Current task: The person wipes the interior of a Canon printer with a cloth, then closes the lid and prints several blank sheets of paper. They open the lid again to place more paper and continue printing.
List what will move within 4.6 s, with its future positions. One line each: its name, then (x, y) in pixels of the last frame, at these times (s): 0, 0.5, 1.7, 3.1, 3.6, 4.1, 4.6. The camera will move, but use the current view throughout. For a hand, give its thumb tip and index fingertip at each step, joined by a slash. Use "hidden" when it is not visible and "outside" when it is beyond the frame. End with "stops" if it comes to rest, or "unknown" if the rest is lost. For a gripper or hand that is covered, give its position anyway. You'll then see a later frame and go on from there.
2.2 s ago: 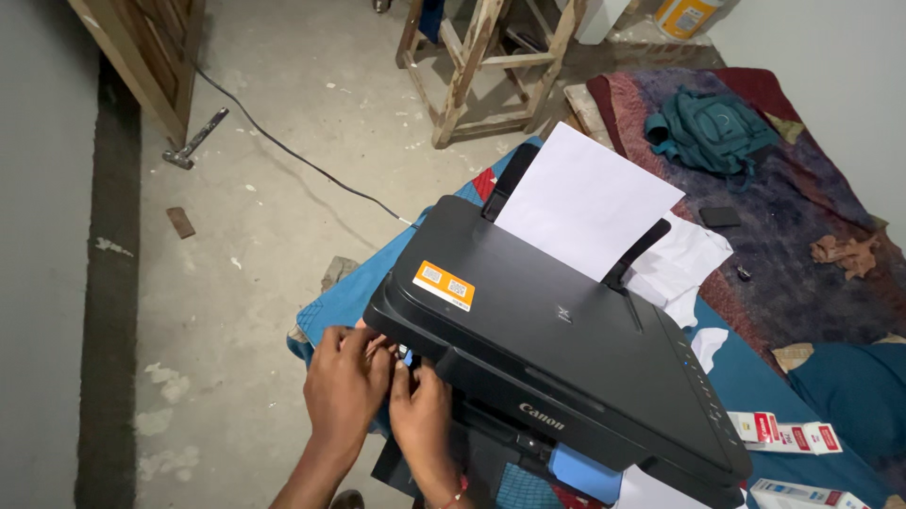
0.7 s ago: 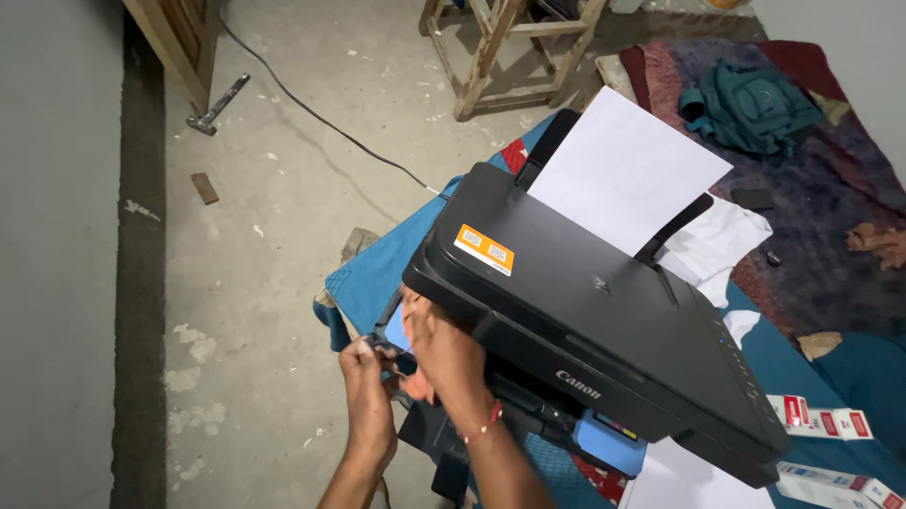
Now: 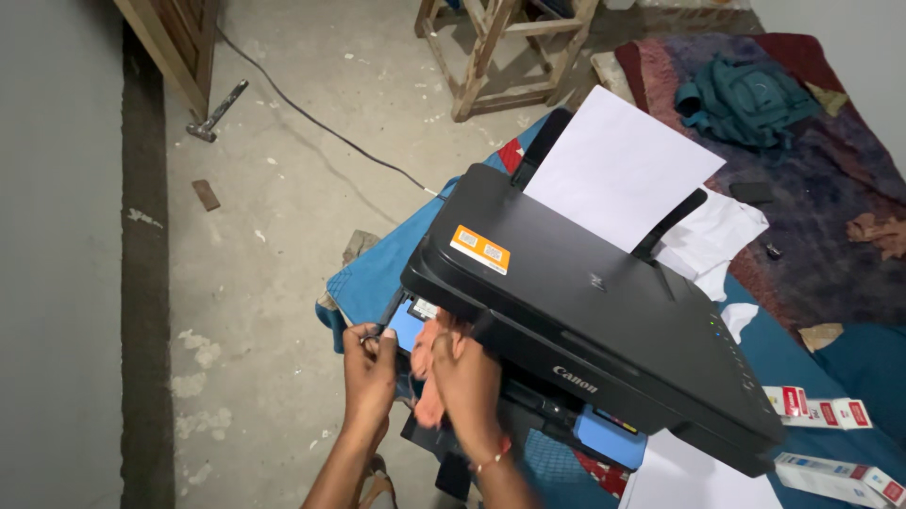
orange cloth: (428, 370) (430, 419) (654, 398) (640, 414) (693, 388) stops
black Canon printer lid: (580, 297) (580, 297) (558, 283) (613, 322) (589, 305) (577, 287) (560, 274)
left hand: (389, 330)/(382, 328) (393, 331)/(380, 329) (627, 413)/(622, 376) (782, 505)/(781, 497) (684, 442)/(669, 402) (617, 413)/(640, 366) (600, 411)/(608, 350)
right hand: (443, 336)/(446, 331) (442, 426)/(434, 414) (764, 475)/(782, 447) (786, 458)/(792, 435) (749, 485)/(793, 438) (738, 463)/(785, 422) (719, 461)/(779, 414)

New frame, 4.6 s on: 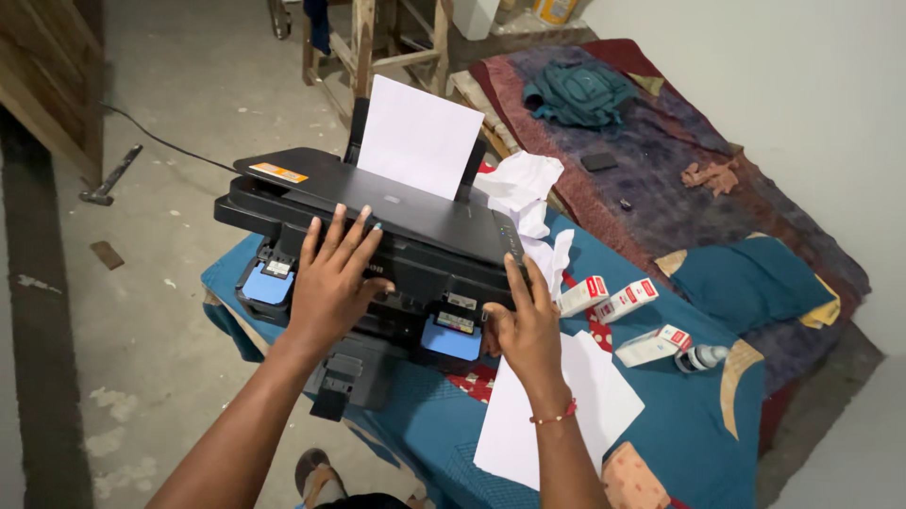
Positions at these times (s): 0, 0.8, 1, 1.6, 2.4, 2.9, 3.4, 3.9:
black Canon printer lid: (379, 209) (369, 214) (373, 217) (389, 234) (390, 241) (392, 246) (381, 239) (406, 152)
left hand: (390, 284)/(376, 231) (388, 280)/(364, 235) (386, 284)/(364, 244) (389, 316)/(368, 286) (391, 322)/(355, 293) (330, 293)/(284, 274) (283, 278)/(246, 269) (292, 283)/(251, 274)
right hand: (483, 303)/(509, 256) (480, 299)/(498, 255) (479, 305)/(500, 264) (475, 339)/(491, 308) (470, 342)/(483, 323) (424, 323)/(445, 290) (410, 313)/(408, 298) (491, 154)/(511, 149)

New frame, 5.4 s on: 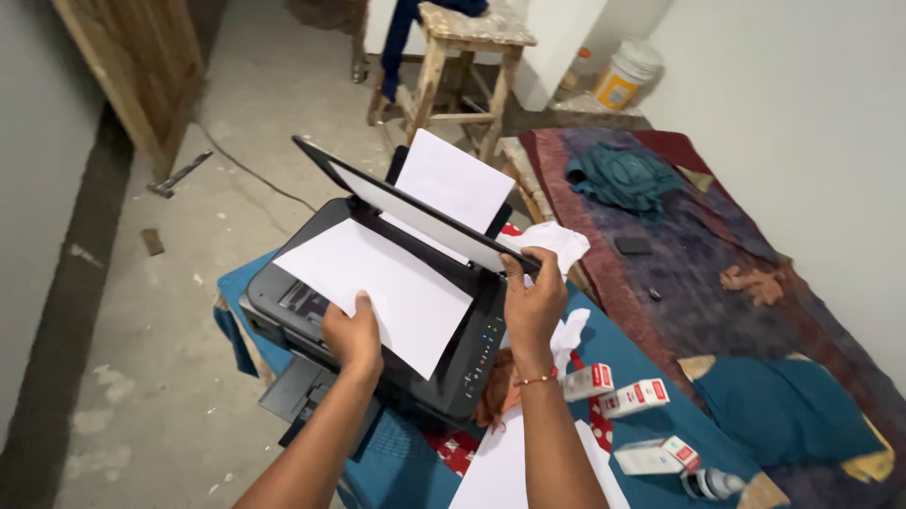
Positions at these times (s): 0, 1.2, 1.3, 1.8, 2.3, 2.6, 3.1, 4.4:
black Canon printer lid: (418, 212) (417, 219) (416, 217) (413, 205) (408, 199) (406, 200) (404, 204) (398, 207)
white sheet of paper: (377, 290) (380, 315) (379, 311) (380, 299) (378, 290) stops
left hand: (364, 295)/(353, 291) (420, 339)/(394, 302) (421, 336)/(397, 298) (427, 312)/(408, 274) (425, 306)/(405, 266) (415, 296)/(392, 255) (411, 296)/(382, 255) (437, 303)/(409, 262)

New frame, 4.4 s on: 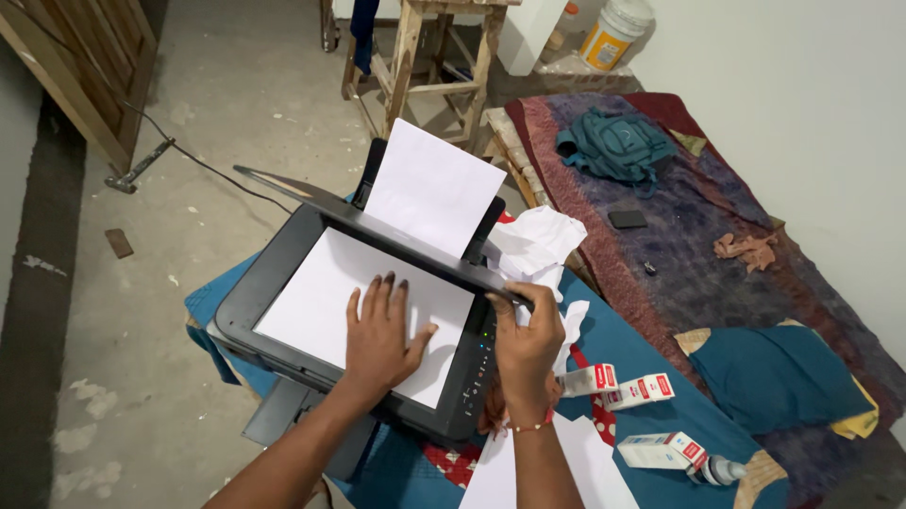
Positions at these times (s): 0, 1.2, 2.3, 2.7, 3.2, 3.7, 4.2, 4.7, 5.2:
orange cloth: (495, 410) (495, 410) (495, 410) (495, 410) (508, 380) (527, 347) (463, 328) (367, 270) (325, 265)
black Canon printer lid: (379, 233) (363, 317) stops
left hand: (430, 325)/(396, 281) (347, 366)/(314, 337) (340, 317)/(310, 291) (420, 345)/(402, 308) (430, 349)/(410, 313) (422, 354)/(403, 320) (362, 325)/(344, 297) (278, 314)/(267, 277) (237, 304)/(212, 294)
right hand: (489, 293)/(513, 288) (428, 433)/(410, 395) (374, 350)/(393, 318) (484, 389)/(497, 376) (511, 393)/(532, 378) (533, 365)/(544, 364) (415, 340)/(428, 311) (331, 292)/(329, 269) (282, 302)/(275, 280)

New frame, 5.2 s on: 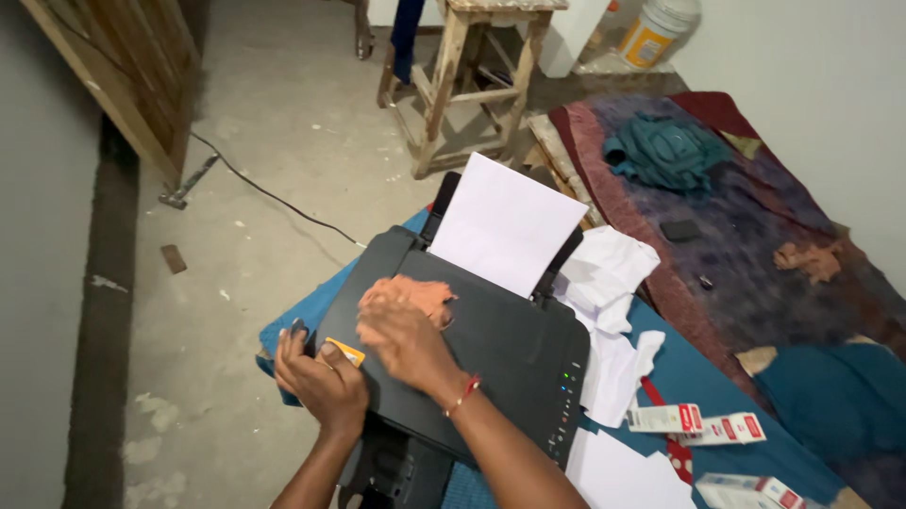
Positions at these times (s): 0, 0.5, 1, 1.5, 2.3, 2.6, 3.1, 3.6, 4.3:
orange cloth: (411, 300) (451, 370) (601, 375) (599, 426) stops
left hand: (331, 344)/(305, 334) (386, 349)/(363, 331) (476, 371)/(452, 344) (493, 383)/(462, 354) (501, 385)/(465, 353) (513, 398)/(478, 357) (516, 399)/(480, 358) (508, 410)/(477, 380) (507, 408)/(478, 382)
right hand: (371, 340)/(363, 317) (429, 431)/(417, 399) (611, 387)/(623, 363) (572, 417)/(577, 391) (576, 423)/(574, 391) (572, 420)/(570, 391) (578, 432)/(583, 397) (576, 469)/(558, 447) (569, 466)/(556, 444)

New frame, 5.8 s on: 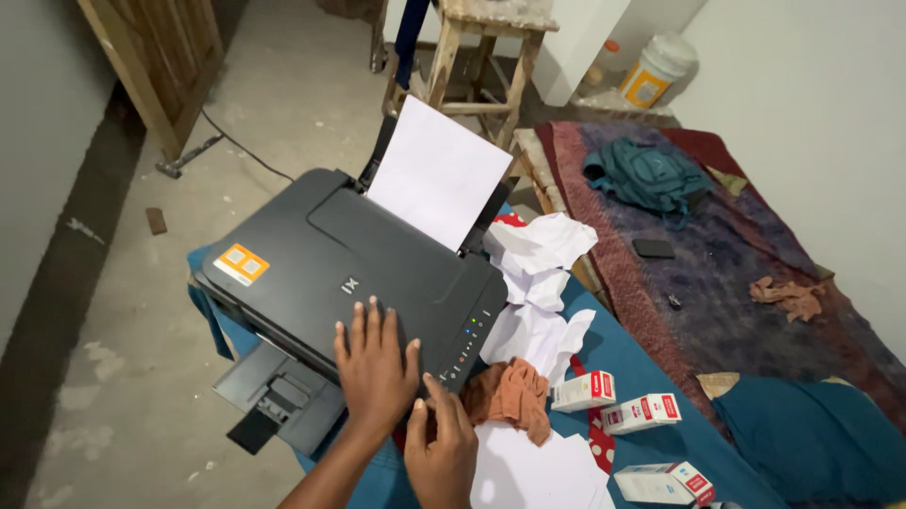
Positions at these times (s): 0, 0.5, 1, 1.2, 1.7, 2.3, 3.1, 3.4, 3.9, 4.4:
black output tray extension: (253, 431) (253, 431) (253, 431) (253, 431) hidden hidden (244, 423) (252, 415) (257, 396) (254, 414)
left hand: (412, 342)/(387, 313) (387, 347)/(391, 329) (312, 348)/(307, 325) (287, 358)/(278, 332) (342, 390)/(315, 347) (322, 402)/(274, 378) (260, 412)/(249, 413) (246, 406)/(250, 413) (250, 396)/(257, 405) (256, 397)/(269, 406)
right hand: (420, 405)/(427, 377) (389, 399)/(397, 373) (358, 389)/(374, 365) (364, 390)/(381, 365) (385, 394)/(397, 365) (377, 406)/(385, 366) (289, 464)/(282, 414) (287, 447)/(274, 412) (285, 404)/(293, 397) (263, 443)/(266, 424)

